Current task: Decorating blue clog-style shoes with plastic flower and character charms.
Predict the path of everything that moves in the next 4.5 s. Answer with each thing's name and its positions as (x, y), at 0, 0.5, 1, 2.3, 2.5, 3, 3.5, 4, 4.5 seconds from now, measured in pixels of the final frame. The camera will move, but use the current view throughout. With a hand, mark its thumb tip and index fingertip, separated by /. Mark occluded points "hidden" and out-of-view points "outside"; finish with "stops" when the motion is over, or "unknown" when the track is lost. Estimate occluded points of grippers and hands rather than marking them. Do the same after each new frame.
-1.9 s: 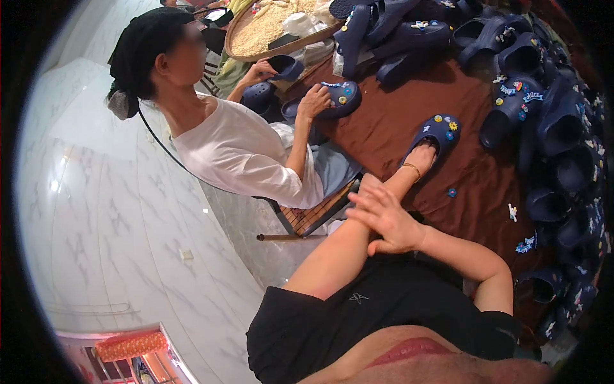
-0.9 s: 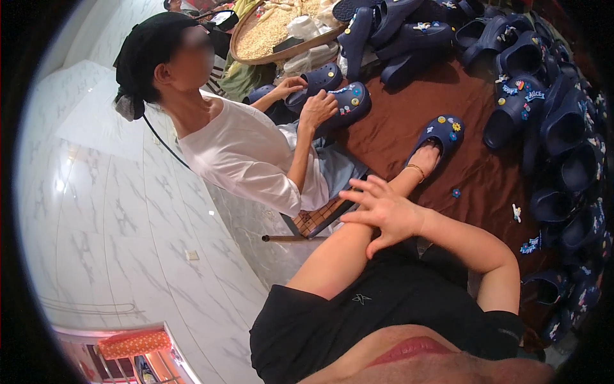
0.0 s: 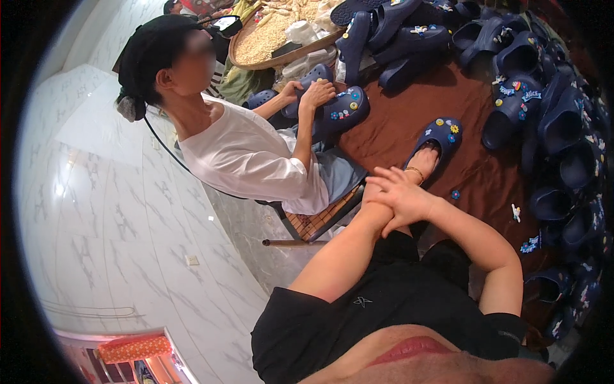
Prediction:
navy clog with flower charms: (436, 145) (437, 145) (437, 144) (431, 151) (435, 145) (426, 153) (435, 141) (419, 151) (426, 152)
left hand: (438, 159)/(435, 157) (439, 159)/(435, 157) (439, 160)/(435, 157) (418, 165)/(412, 164) (449, 161)/(450, 152) (476, 252)/(489, 232) (440, 179)/(451, 170) (450, 266)/(472, 242) (460, 202)/(462, 177)
right hand: (389, 237)/(368, 202) (368, 281)/(330, 242) (415, 207)/(406, 174) (416, 138)/(417, 133) (417, 137)/(420, 131) (415, 138)/(420, 135) (412, 143)/(417, 145) (406, 143)/(409, 143) (424, 140)/(427, 134)

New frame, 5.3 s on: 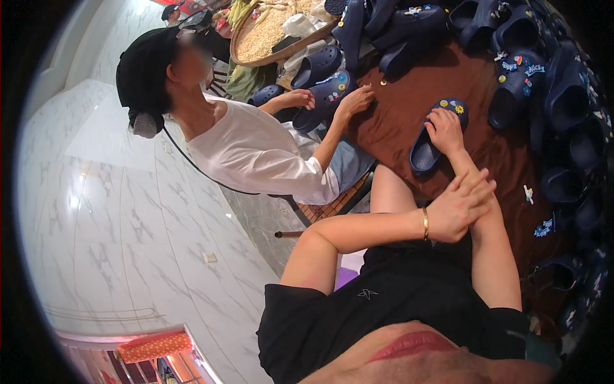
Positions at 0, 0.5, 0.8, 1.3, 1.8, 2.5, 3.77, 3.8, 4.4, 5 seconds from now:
left hand: (472, 231)/(488, 211) (473, 201)/(491, 184) (472, 229)/(496, 213) (473, 205)/(489, 193) (470, 197)/(483, 179) (475, 206)/(490, 193) (471, 205)/(483, 191) (471, 201)/(482, 186) (467, 214)/(483, 195) (469, 191)/(479, 177)

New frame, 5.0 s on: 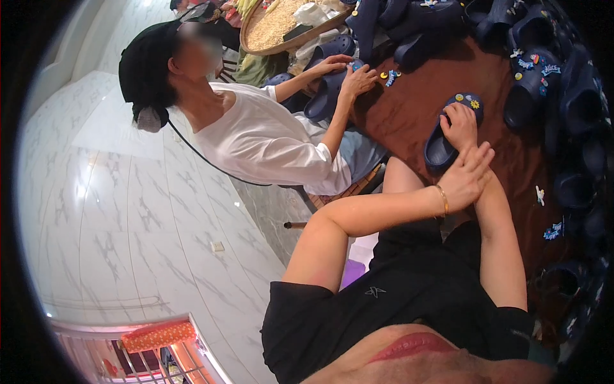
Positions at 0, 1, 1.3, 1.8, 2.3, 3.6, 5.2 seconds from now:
left hand: (480, 187)/(490, 173) (469, 212)/(488, 197) (463, 181)/(484, 157) (459, 168)/(474, 153) (466, 156)/(472, 157) (494, 206)/(498, 199) (479, 149)/(481, 133)

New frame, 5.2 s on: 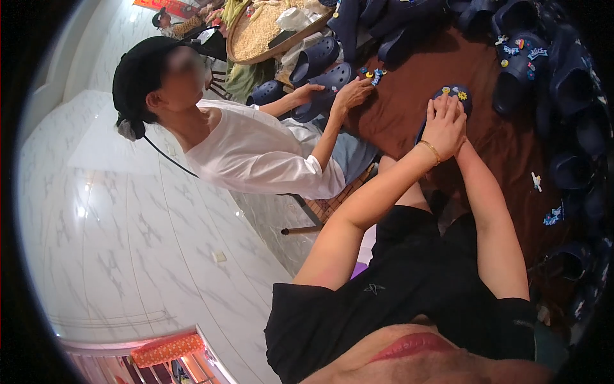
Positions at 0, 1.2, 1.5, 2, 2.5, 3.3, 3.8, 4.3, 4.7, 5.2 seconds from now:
left hand: (469, 141)/(469, 124) (420, 122)/(414, 110) (430, 118)/(428, 111) stops
right hand: (440, 116)/(439, 108) (428, 110)/(432, 106) stops

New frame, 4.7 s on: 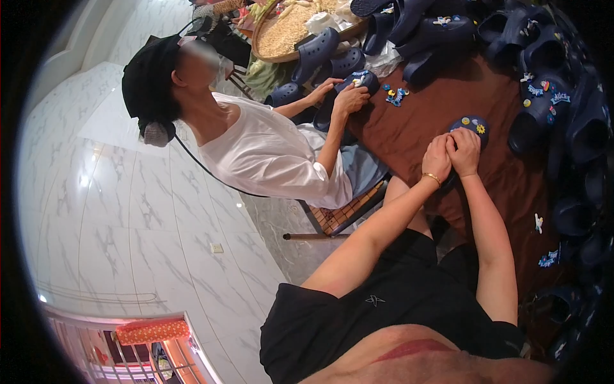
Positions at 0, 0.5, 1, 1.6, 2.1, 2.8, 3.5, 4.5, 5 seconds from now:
left hand: (450, 145)/(448, 137) (450, 145)/(448, 136) (450, 146)/(449, 137) (450, 147)/(448, 137) (449, 147)/(447, 138) (449, 148)/(448, 137) (449, 146)/(447, 136) (454, 157)/(447, 135) (452, 154)/(447, 133)

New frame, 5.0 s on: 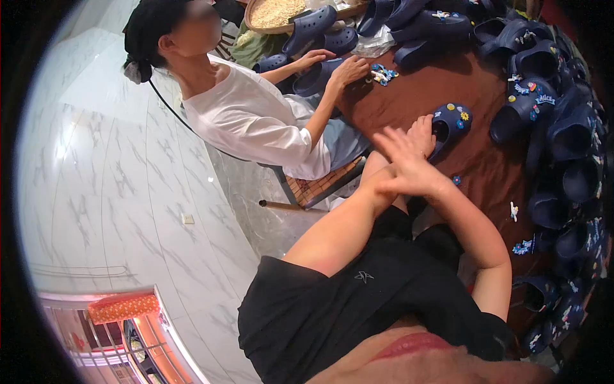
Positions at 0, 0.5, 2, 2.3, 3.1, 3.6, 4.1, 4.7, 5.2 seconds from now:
left hand: (434, 136)/(431, 116) (436, 138)/(433, 118) (480, 181)/(493, 152) (453, 309)/(490, 304) (449, 146)/(434, 116) (447, 149)/(434, 118) (446, 152)/(434, 119) (450, 145)/(437, 112) (454, 150)/(444, 115)
right hand: (380, 187)/(380, 136) (392, 187)/(386, 142) (472, 126)/(470, 127) (465, 124)/(464, 126) (467, 151)/(466, 148) (467, 151)/(465, 149) (466, 152)/(465, 149) (468, 145)/(466, 141) (469, 149)/(469, 144)

